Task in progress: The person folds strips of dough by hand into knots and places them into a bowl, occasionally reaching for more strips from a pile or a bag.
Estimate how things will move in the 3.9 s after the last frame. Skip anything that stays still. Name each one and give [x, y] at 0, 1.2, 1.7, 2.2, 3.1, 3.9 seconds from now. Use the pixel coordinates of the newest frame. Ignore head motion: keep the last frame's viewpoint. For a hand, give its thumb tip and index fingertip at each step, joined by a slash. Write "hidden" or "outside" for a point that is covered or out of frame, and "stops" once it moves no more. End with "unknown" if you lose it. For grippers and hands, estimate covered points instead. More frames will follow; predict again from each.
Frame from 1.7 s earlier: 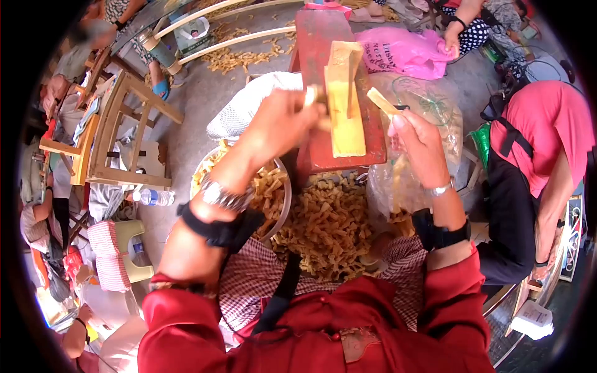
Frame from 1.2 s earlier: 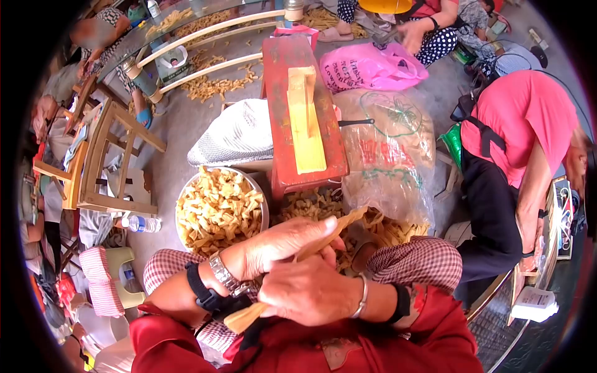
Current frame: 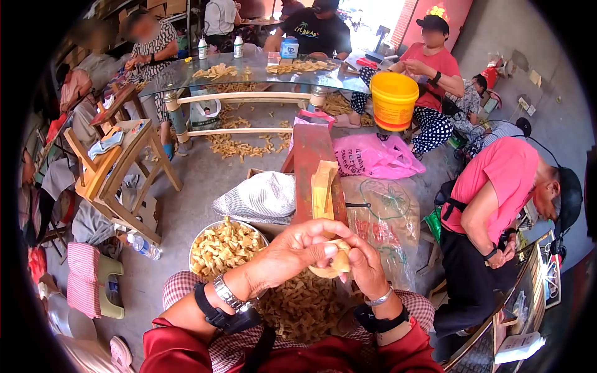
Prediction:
yellow dough strip: [334, 260] [324, 239] [328, 242] [334, 196] [333, 274] [340, 252]
left hand: [336, 250]/[349, 236] [311, 203]/[332, 225] [333, 228]/[325, 239] [319, 180]/[317, 182] [333, 259]/[330, 282] [336, 240]/[341, 232]
right hand: [352, 248]/[332, 239] [345, 254]/[337, 256] [336, 248]/[329, 249] [354, 203]/[355, 213] [293, 306]/[301, 299] [350, 231]/[341, 249]

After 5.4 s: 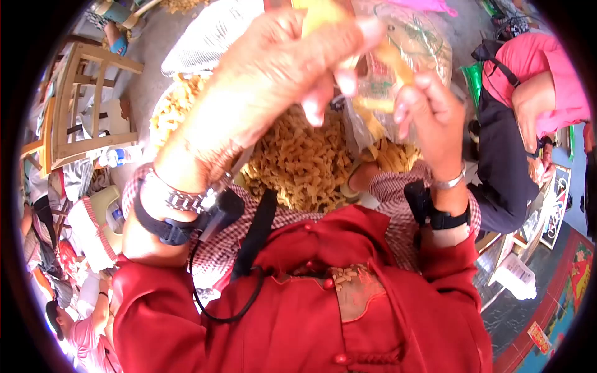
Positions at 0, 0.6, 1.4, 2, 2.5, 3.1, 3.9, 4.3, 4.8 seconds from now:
yellow dough strip: [392, 63] [349, 40] [368, 11] [408, 106] [371, 112] [370, 100] [359, 112] [360, 92] [328, 69]
left hand: [373, 22]/[370, 57] outside [328, 48]/[306, 68] [375, 97]/[376, 93] [362, 87]/[383, 73] [385, 62]/[382, 51] [373, 38]/[400, 76] [327, 8]/[381, 69] [361, 61]/[350, 63]
right hand: [402, 87]/[397, 92] [398, 71]/[393, 101] [385, 28]/[376, 39] [385, 150]/[384, 151] [389, 84]/[367, 105] [382, 84]/[384, 66] [400, 82]/[385, 65] [423, 91]/[409, 100] [362, 102]/[348, 98]

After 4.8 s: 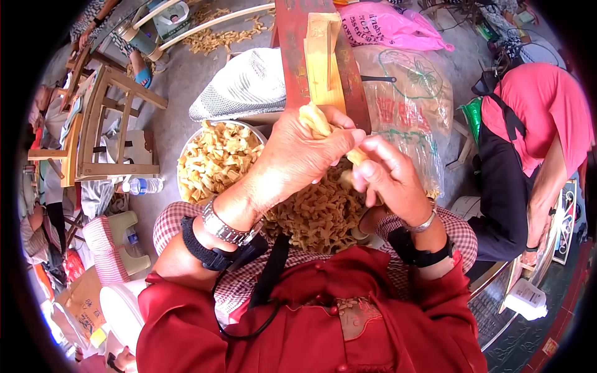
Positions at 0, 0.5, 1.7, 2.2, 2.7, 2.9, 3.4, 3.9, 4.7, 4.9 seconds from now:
yellow dough strip: [336, 138] [348, 59] [358, 179] [357, 175] [374, 153] [372, 147] [370, 156] [355, 174] [356, 146] [321, 133]
left hand: [360, 132]/[353, 132] [314, 37]/[317, 45] [353, 167]/[357, 165] [355, 155]/[355, 143] [370, 159]/[387, 107] [368, 152]/[385, 102] [375, 163]/[386, 113] [364, 126]/[391, 152] [353, 133]/[350, 129] [357, 133]/[355, 132]
right hand: [363, 164]/[353, 159] [390, 72]/[392, 83] [384, 156]/[378, 157] [368, 136]/[355, 152] [393, 139]/[374, 127] [390, 138]/[373, 126] [383, 141]/[364, 131] [394, 152]/[382, 119] [364, 160]/[364, 141] [357, 159]/[353, 156]

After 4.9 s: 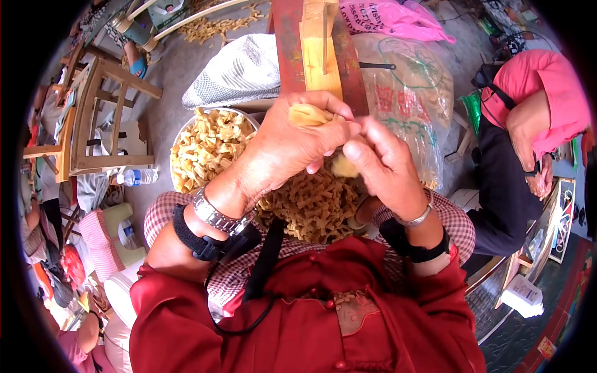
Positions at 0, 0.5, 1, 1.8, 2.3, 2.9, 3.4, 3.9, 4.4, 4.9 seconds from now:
yellow dough strip: [315, 117] [346, 40] [356, 68] [413, 135] [374, 131] [355, 134] [375, 140] [382, 134] [372, 132] [355, 120]
left hand: [354, 116]/[352, 116] [310, 20]/[316, 23] [332, 99]/[315, 120] [318, 83]/[332, 111] [368, 149]/[373, 158] [359, 137]/[368, 105] [377, 125]/[395, 120] [377, 141]/[392, 114] [363, 97]/[389, 114] [321, 65]/[359, 88]
right hand: [354, 144]/[349, 141] [387, 49]/[391, 59] [379, 91]/[375, 86] [425, 149]/[380, 164] [378, 129]/[380, 120] [370, 130]/[364, 130] [396, 126]/[376, 135] [405, 120]/[367, 123] [424, 118]/[379, 98] [431, 132]/[381, 115]

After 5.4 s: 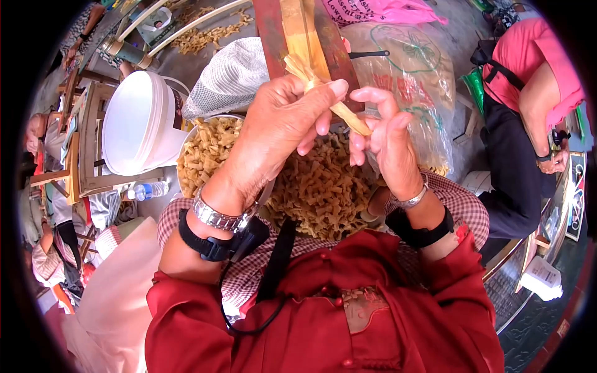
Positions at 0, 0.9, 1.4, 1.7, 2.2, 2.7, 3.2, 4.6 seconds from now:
yellow dough strip: [340, 110] [331, 89] [309, 30] [332, 53] hidden hidden hidden hidden
left hand: [337, 86]/[344, 101] [309, 64]/[312, 69] [288, 17]/[291, 21] [272, 42]/[272, 47] [349, 181]/[331, 170] [324, 196]/[323, 178] [322, 184]/[316, 171] [346, 198]/[338, 203]
right hand: [409, 106]/[355, 99] [362, 103]/[361, 115] [348, 34]/[350, 37] [352, 52]/[353, 52] [362, 31]/[359, 28] [416, 163]/[414, 171] [398, 177]/[404, 180] [308, 280]/[309, 270]

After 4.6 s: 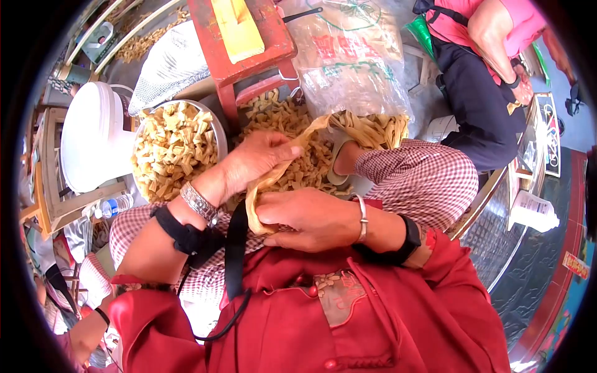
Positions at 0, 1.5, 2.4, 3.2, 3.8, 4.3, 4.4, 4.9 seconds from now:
long yellow dough strip: [278, 170] [343, 134] [303, 142] [258, 86] [224, 48] [237, 75] [270, 45] [245, 61]
left hand: [297, 148]/[291, 156] [299, 148]/[304, 143] [279, 89]/[284, 109] [244, 84]/[227, 70] [243, 39]/[252, 11] [215, 16]/[278, 34] [173, 13]/[236, 14] [228, 33]/[238, 47]
right hand: [270, 242]/[269, 229] [398, 98]/[367, 86] [346, 111]/[314, 118] [258, 62]/[272, 94] [252, 14]/[234, 54] [298, 16]/[280, 45] [334, 20]/[318, 44] [266, 69]/[266, 80]

